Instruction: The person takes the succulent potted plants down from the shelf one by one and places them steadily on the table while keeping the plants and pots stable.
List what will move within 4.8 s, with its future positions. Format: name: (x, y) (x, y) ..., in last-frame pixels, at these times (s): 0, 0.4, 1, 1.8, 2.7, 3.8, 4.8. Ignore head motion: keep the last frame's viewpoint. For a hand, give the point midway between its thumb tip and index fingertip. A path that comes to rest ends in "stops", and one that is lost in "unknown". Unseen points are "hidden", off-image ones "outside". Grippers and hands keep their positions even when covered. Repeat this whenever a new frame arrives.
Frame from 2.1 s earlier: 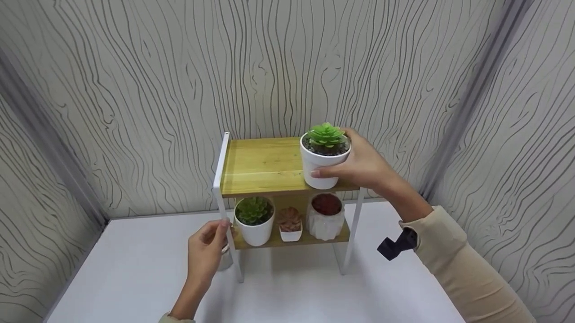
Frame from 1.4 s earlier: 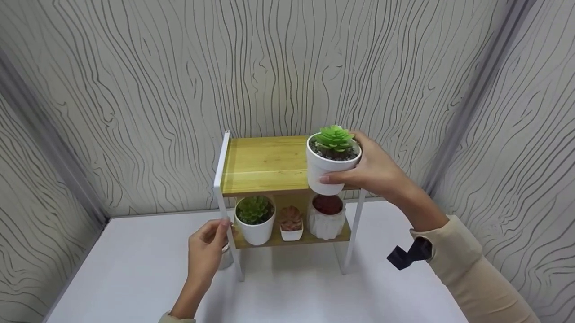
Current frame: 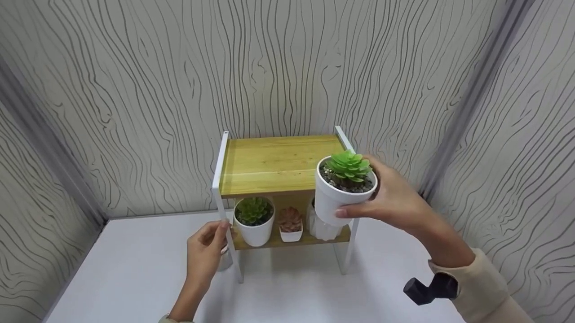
green succulent in round white pot: (344, 188) (343, 200) (352, 214) (374, 219) (397, 220) (407, 220) (399, 215)
right hand: (345, 194) (344, 205) (353, 220) (375, 226) (398, 228) (407, 225) (403, 221)

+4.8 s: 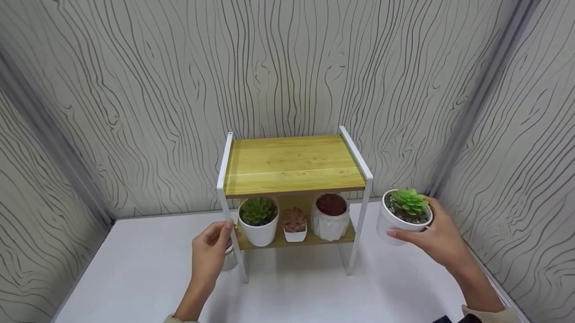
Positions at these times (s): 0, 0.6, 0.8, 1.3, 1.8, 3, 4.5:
green succulent in round white pot: (404, 215) (400, 213) (398, 214) (395, 212) (391, 213) (380, 221) (376, 231)
right hand: (408, 221) (406, 219) (405, 218) (400, 218) (397, 220) (387, 228) (383, 237)

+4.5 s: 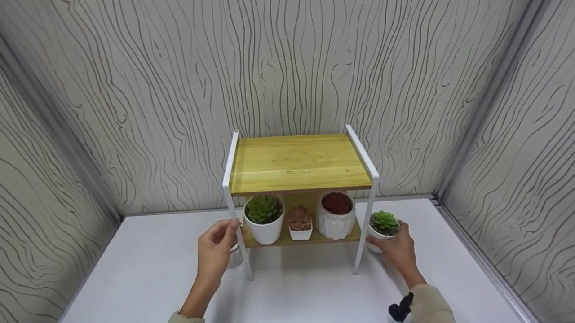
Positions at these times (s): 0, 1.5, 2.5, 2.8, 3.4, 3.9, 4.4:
right hand: (389, 237) (387, 239) (396, 238) (399, 238) (404, 236) (399, 230) (393, 224)

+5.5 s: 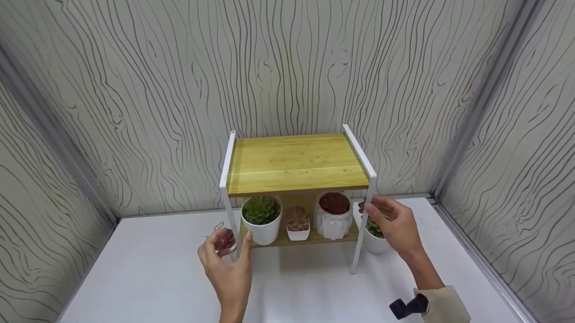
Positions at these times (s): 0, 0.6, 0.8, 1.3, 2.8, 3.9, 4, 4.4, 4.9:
left hand: (245, 238) (262, 242) (267, 241) (273, 234) (268, 219) stops

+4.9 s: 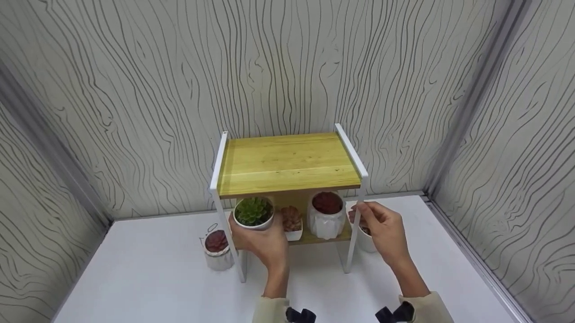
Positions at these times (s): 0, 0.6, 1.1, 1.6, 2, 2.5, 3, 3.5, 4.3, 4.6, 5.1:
green succulent in round white pot: (254, 218) (255, 220) (257, 222) (260, 225) (260, 227) (259, 232) (253, 237) (240, 240) (212, 239) (201, 240) (199, 246)
left hand: (263, 216) (263, 220) (265, 221) (268, 226) (269, 227) (269, 233) (264, 236) (253, 240) (226, 240) (216, 241) (212, 247)

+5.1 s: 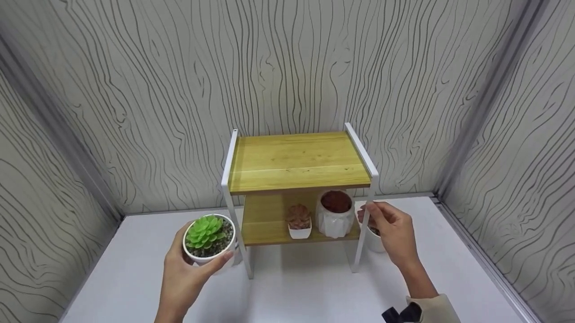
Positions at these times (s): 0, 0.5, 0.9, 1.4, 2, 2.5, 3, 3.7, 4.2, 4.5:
green succulent in round white pot: (209, 241) (203, 248) (205, 252) (210, 259) (215, 266) (220, 272) stops
left hand: (222, 243) (215, 249) (216, 254) (221, 260) (227, 266) (231, 273) (229, 276) stops

